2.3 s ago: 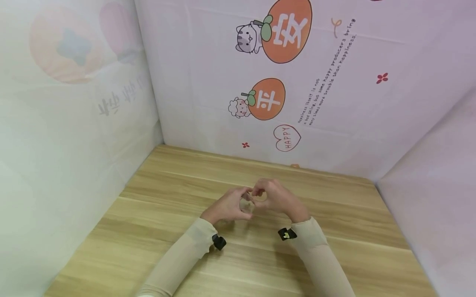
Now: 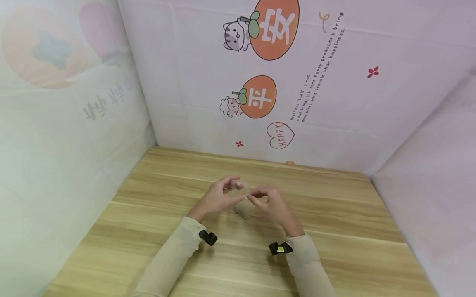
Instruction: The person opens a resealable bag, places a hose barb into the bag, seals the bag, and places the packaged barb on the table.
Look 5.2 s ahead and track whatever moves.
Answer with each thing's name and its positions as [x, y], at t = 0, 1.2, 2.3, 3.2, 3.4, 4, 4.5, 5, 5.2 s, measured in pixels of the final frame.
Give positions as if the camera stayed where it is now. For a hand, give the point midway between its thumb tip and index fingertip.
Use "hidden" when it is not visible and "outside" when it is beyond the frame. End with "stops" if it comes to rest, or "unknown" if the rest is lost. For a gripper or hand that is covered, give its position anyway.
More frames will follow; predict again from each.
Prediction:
clear resealable plastic bag: [241, 203] [246, 201] [251, 204] [254, 210] stops
small metal hose barb: [240, 213] [244, 212] [248, 213] [251, 218] [252, 219] [252, 219] [253, 222] stops
left hand: [248, 187] [241, 186] [249, 191] [261, 201] stops
right hand: [252, 198] [260, 193] [266, 196] [263, 205] [264, 206] [265, 205] stops

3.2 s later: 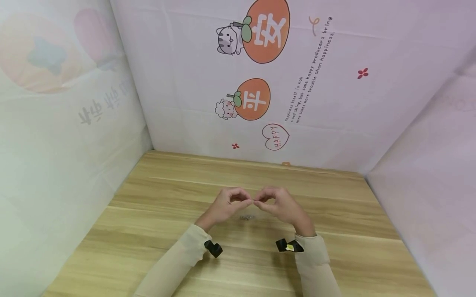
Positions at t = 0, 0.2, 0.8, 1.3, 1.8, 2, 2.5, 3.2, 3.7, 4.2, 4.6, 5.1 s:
small metal hose barb: [247, 218] [248, 219] [248, 219] [249, 222] [248, 224] [248, 225] [250, 228] [251, 227] [251, 228] [248, 228] stops
right hand: [259, 204] [260, 206] [260, 205] [262, 205] [261, 206] [263, 205] [262, 208] [266, 207] [263, 209] [267, 208] [269, 207] [272, 206]

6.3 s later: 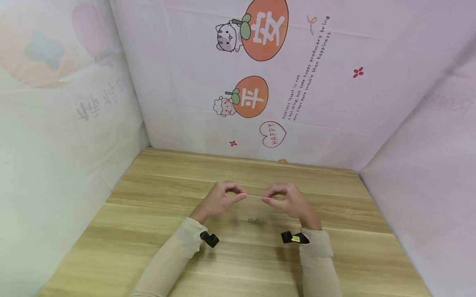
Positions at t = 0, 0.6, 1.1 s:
right hand: [268, 200] [276, 197] [277, 196]

